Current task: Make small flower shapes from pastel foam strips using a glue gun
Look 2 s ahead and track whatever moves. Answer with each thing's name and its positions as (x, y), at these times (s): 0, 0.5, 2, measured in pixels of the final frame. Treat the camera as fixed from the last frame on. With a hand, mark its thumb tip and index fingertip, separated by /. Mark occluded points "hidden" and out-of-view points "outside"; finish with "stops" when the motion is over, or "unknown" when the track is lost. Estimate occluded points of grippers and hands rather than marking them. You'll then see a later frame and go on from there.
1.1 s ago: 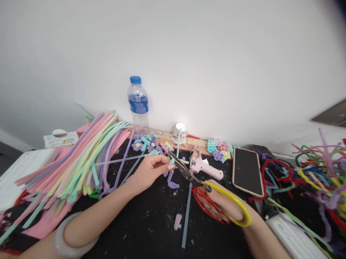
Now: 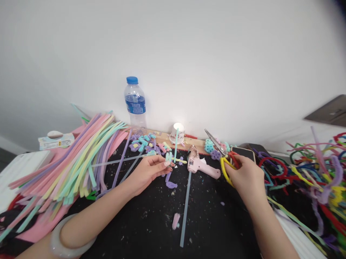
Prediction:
small mint pipe-cleaner flower: (169, 158) (173, 165) (180, 183)
left hand: (170, 163)/(167, 166) (175, 170)/(170, 174) (180, 184)/(174, 197)
right hand: (225, 162)/(229, 157) (228, 164)/(231, 157) (184, 181)/(178, 186)

